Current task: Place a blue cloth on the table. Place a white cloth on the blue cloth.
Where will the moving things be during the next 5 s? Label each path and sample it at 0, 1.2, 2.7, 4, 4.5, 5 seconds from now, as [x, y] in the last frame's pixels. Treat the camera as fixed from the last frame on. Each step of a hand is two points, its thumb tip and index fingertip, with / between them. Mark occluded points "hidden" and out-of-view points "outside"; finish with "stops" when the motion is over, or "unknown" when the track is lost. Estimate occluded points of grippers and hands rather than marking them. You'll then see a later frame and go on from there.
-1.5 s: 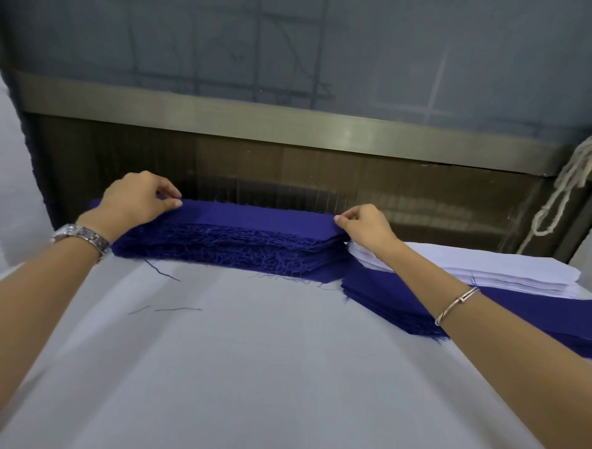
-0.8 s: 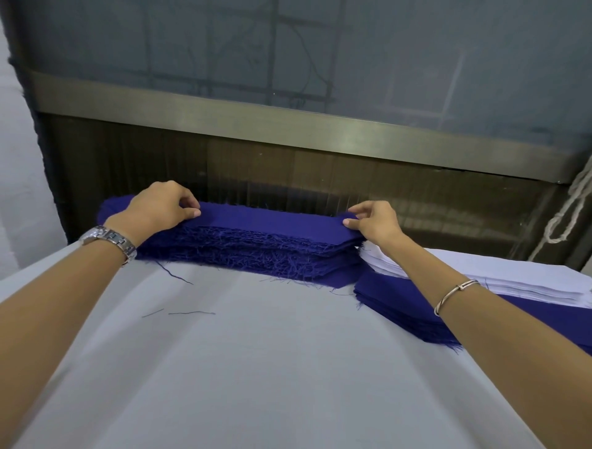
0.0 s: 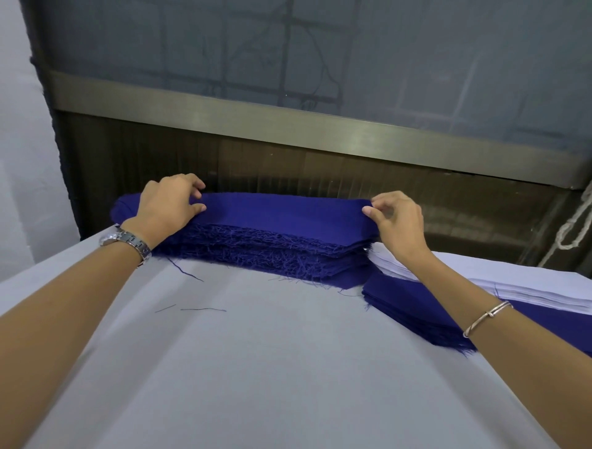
blue cloth piece: [254, 213] [345, 231] [415, 388] stops
left hand: [203, 205]/[202, 183] [260, 167]/[258, 171] [327, 267]/[306, 258] [394, 247]/[388, 247] stops
right hand: [366, 207]/[368, 208] [505, 264]/[505, 274] [582, 348]/outside [583, 280]/[583, 288] [588, 272]/[591, 267] outside

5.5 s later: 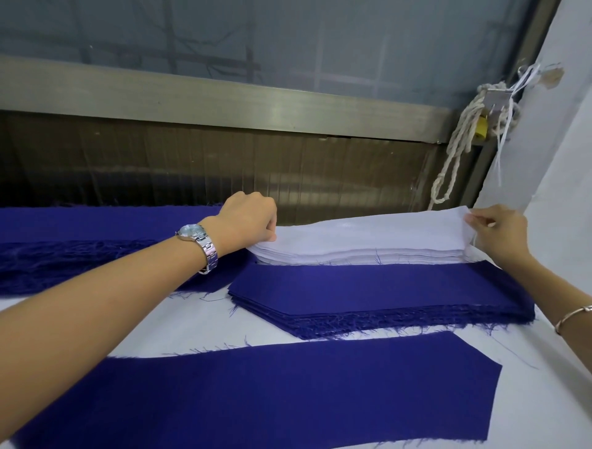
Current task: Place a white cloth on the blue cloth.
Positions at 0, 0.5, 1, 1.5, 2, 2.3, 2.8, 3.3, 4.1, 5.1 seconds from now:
white cloth piece: [361, 232] [363, 232] [368, 231] [354, 215] [301, 323] [285, 391] [283, 388] [286, 388] [281, 387] [274, 387]
left hand: [274, 230]/[269, 232] [274, 231]/[276, 203] [278, 214]/[274, 209] [231, 181]/[227, 197] [117, 308]/[120, 324] [84, 380]/[17, 402] [89, 379]/[29, 396] [91, 378]/[16, 394] [90, 376]/[36, 407] [53, 382]/[0, 404]
right hand: [471, 218]/[470, 217] [475, 219]/[481, 220] [482, 219]/[494, 219] [488, 210]/[489, 199] [466, 284]/[479, 292] [462, 334]/[476, 336] [454, 340]/[475, 340] [463, 332]/[466, 336] [454, 342]/[481, 335] [463, 352]/[480, 348]

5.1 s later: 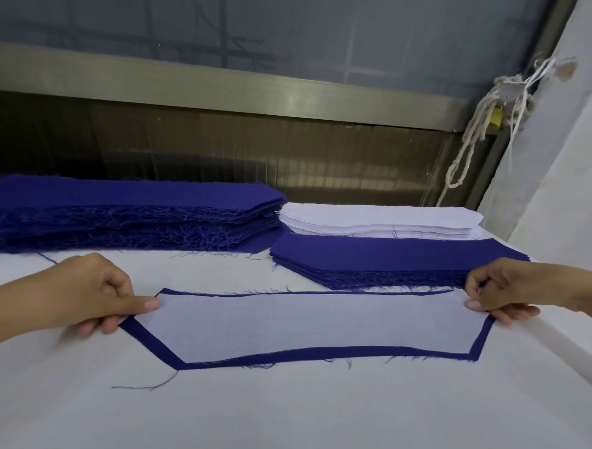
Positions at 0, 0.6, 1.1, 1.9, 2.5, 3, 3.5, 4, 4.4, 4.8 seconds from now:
left hand: [157, 301]/[112, 321] [160, 308]/[109, 323] [160, 312]/[108, 326] [230, 217]/[220, 225] [308, 192]/[305, 200] [306, 200]/[304, 204] [303, 200]/[303, 205] [304, 201]/[303, 206] [303, 205]/[308, 190] [304, 199]/[304, 197]
right hand: [465, 307]/[480, 306] [471, 305]/[455, 292] [471, 311]/[451, 297] [475, 227]/[471, 231] [469, 211]/[468, 215] [468, 211]/[467, 217] [472, 205]/[469, 202] [472, 204]/[476, 206] [482, 206]/[483, 207] [483, 205]/[489, 204]

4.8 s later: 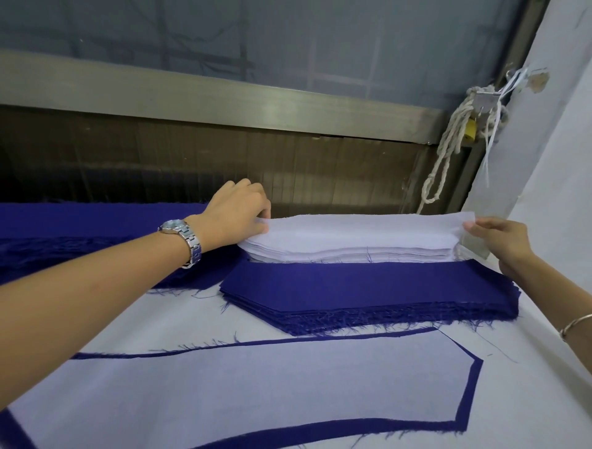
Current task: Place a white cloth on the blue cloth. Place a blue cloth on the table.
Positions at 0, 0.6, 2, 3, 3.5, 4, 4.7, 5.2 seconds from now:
white cloth piece: [357, 231] [347, 215] [272, 379] [273, 377] [268, 376] [274, 373] [272, 380] [272, 380]
left hand: [267, 219]/[267, 217] [221, 183]/[218, 198] [55, 374]/[42, 384] [59, 372]/[25, 397] [30, 386]/outside [38, 356]/outside [125, 207]/[124, 203] [127, 220]/[125, 214]
right hand: [462, 222]/[468, 220] [476, 211]/[478, 212] [447, 338]/[469, 331] [445, 336]/[462, 332] [448, 338]/[462, 335] [458, 346]/[466, 340] [255, 211]/[250, 219] [218, 207]/[225, 201]

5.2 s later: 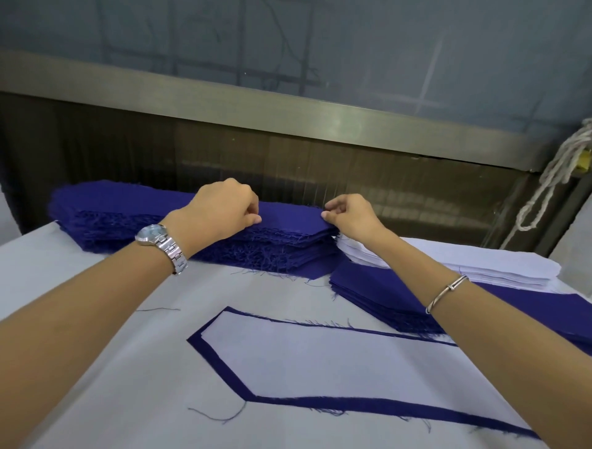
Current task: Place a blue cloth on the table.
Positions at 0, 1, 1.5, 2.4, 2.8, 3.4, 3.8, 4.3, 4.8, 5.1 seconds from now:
blue cloth piece: [187, 202] [176, 201] [258, 208] [274, 199] [322, 227] [372, 345] [368, 362] [363, 365] [356, 365] [356, 365]
left hand: [262, 215]/[257, 210] [254, 217]/[252, 213] [248, 215]/[251, 200] [185, 181]/[181, 160] [220, 194]/[221, 192] [251, 302]/[233, 312] [246, 314]/[234, 327] [242, 316]/[212, 335] [227, 309]/[178, 320] [234, 312]/[216, 303]
right hand: [323, 212]/[326, 207] [328, 200]/[331, 192] [335, 202]/[336, 204] [402, 192]/[398, 192] [489, 240]/[491, 235] [555, 351]/[560, 354] [544, 356]/[556, 360] [551, 370]/[558, 365] [565, 379]/[562, 370] [569, 367]/[556, 365]

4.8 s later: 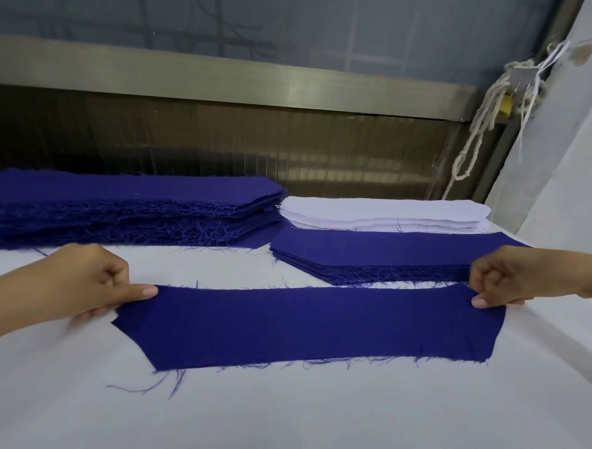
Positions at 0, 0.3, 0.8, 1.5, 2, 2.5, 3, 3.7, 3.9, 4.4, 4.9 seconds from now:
blue cloth piece: [310, 324] [309, 324] [310, 323] [316, 322] [334, 279] [396, 228] [400, 245] [397, 245] [398, 246] [404, 247] [404, 247]
left hand: [154, 287]/[107, 305] [150, 287]/[144, 283] [161, 305]/[149, 303] [162, 303]/[170, 299] [168, 278]/[177, 277] [278, 215]/[271, 226] [290, 231]/[281, 242] [284, 239]/[273, 251] [277, 228]/[254, 229] [189, 170]/[182, 172] [114, 180]/[117, 180]
right hand: [475, 305]/[479, 299] [477, 294]/[474, 295] [462, 302]/[480, 304] [474, 314]/[458, 307] [497, 266]/[477, 263] [522, 231]/[542, 229] [515, 245]/[528, 251] [519, 250]/[532, 264] [526, 250]/[534, 250] [395, 210]/[390, 205] [275, 180]/[279, 189]

